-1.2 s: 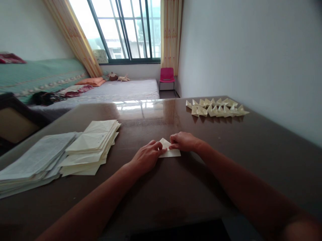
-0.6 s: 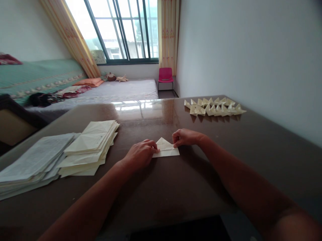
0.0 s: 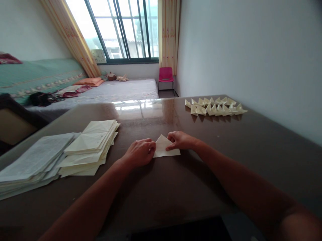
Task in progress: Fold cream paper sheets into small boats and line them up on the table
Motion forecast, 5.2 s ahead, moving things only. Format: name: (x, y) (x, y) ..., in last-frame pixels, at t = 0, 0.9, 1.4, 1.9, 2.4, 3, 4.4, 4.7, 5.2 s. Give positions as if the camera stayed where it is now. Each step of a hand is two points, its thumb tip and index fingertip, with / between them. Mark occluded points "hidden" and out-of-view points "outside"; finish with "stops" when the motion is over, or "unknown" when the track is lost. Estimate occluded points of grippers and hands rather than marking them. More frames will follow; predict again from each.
cream folded paper: (164, 148) (160, 139) (161, 134) (164, 138) (165, 139) (165, 139) (163, 139) (163, 139) (161, 136)
left hand: (152, 150)/(154, 152) (160, 141)/(154, 139) (156, 141)/(155, 130) (157, 143)/(158, 144) (156, 138)/(158, 136) (158, 145)/(166, 142) (155, 149)/(158, 148) (158, 143)/(156, 144) (158, 141)/(157, 132)
right hand: (166, 150)/(170, 144) (161, 140)/(163, 132) (168, 135)/(167, 134) (172, 141)/(171, 143) (173, 139)/(172, 138) (173, 140)/(172, 138) (172, 145)/(172, 146) (168, 143)/(169, 137) (164, 137)/(168, 137)

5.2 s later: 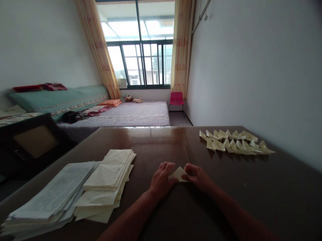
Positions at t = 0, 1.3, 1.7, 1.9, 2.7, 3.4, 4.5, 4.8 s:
left hand: (176, 180)/(175, 169) (178, 182)/(181, 182) (175, 180)/(178, 182) (171, 179)/(173, 183) (175, 176)/(177, 175) (182, 184)/(184, 172) (182, 182)/(183, 171) (182, 183)/(181, 175)
right hand: (183, 176)/(186, 176) (185, 180)/(180, 178) (193, 183)/(189, 182) (194, 183)/(190, 183) (188, 176)/(186, 172) (182, 173)/(184, 172) (187, 178)/(184, 178) (187, 181)/(185, 179)

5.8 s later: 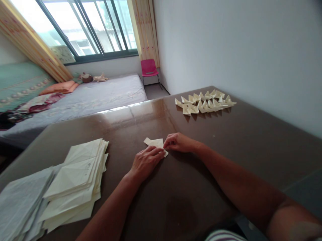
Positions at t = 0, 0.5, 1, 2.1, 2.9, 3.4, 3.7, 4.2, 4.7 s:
left hand: (163, 158)/(166, 154) (161, 155)/(163, 152) (163, 155)/(164, 150) (160, 153)/(160, 153) (159, 151)/(159, 150) (160, 154)/(163, 151) (148, 144)/(148, 140) (148, 145)/(148, 144) (148, 146)/(146, 143)
right hand: (168, 148)/(164, 149) (170, 157)/(165, 153) (165, 151)/(167, 151) (167, 151)/(163, 152) (165, 148)/(163, 147) (163, 149)/(162, 145) (171, 143)/(168, 140) (172, 142)/(170, 142) (170, 138)/(169, 138)

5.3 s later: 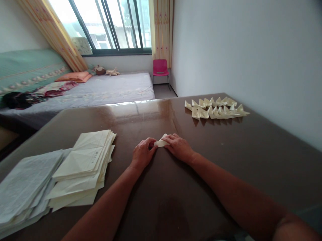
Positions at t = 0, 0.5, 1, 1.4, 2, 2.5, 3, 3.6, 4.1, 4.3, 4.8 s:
cream folded paper: (164, 141) (164, 140) (164, 141) (164, 141) (167, 140) (163, 137) (163, 135) (162, 138) (163, 138) (164, 143) (164, 146)
left hand: (156, 146)/(155, 143) (158, 148)/(156, 145) (157, 145)/(158, 147) (156, 144)/(157, 143) (160, 146)/(158, 149) (153, 141)/(154, 140) (153, 139)/(154, 138) (156, 141)/(156, 140) (156, 140)/(153, 147) (159, 143)/(155, 149) (163, 148)/(160, 148)
right hand: (167, 145)/(162, 139) (167, 146)/(164, 146) (166, 144)/(161, 142) (165, 147)/(159, 147) (175, 140)/(179, 142) (172, 138)/(174, 141) (170, 137)/(173, 139) (170, 139)/(174, 144) (171, 137)/(174, 144) (168, 149)/(166, 131) (165, 157)/(161, 140)

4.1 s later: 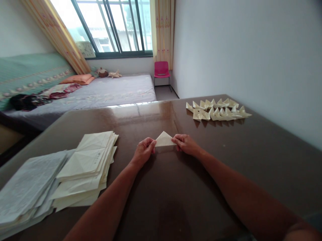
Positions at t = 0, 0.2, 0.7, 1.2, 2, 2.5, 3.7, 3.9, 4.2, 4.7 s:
cream folded paper: (164, 140) (166, 145) (165, 148) (165, 150) (166, 150) (168, 150) (170, 150) (170, 149) (170, 149) (171, 154)
left hand: (157, 142)/(155, 148) (160, 144)/(156, 150) (164, 149)/(161, 149) (164, 149)/(163, 146) (158, 151)/(160, 148) (160, 153)/(164, 152) (169, 159)/(172, 154) (170, 160)/(172, 153) (171, 159)/(173, 154) (170, 165)/(173, 155)
right hand: (173, 139)/(175, 145) (169, 151)/(167, 133) (166, 158)/(163, 142) (167, 154)/(163, 143) (172, 147)/(168, 145) (176, 149)/(172, 148) (175, 144)/(173, 145) (175, 144)/(173, 144) (174, 144)/(169, 143) (176, 152)/(164, 144)

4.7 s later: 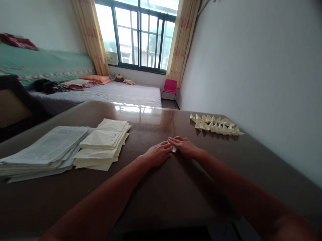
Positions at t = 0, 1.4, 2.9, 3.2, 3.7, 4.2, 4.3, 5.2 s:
cream folded paper: (174, 149) (174, 151) (174, 151) (174, 152) (175, 161) (175, 161) (175, 161) (172, 142)
left hand: (172, 156)/(175, 149) (169, 148)/(169, 147) (165, 153)/(168, 154) (169, 151)/(168, 153) (171, 155)/(174, 146) (172, 157)/(176, 151) (172, 158)/(176, 150) (172, 147)/(170, 141)
right hand: (177, 148)/(168, 140) (178, 147)/(177, 150) (180, 150)/(181, 151) (176, 151)/(179, 150) (178, 156)/(177, 155) (179, 162)/(181, 159) (179, 160)/(180, 159) (176, 146)/(176, 145)

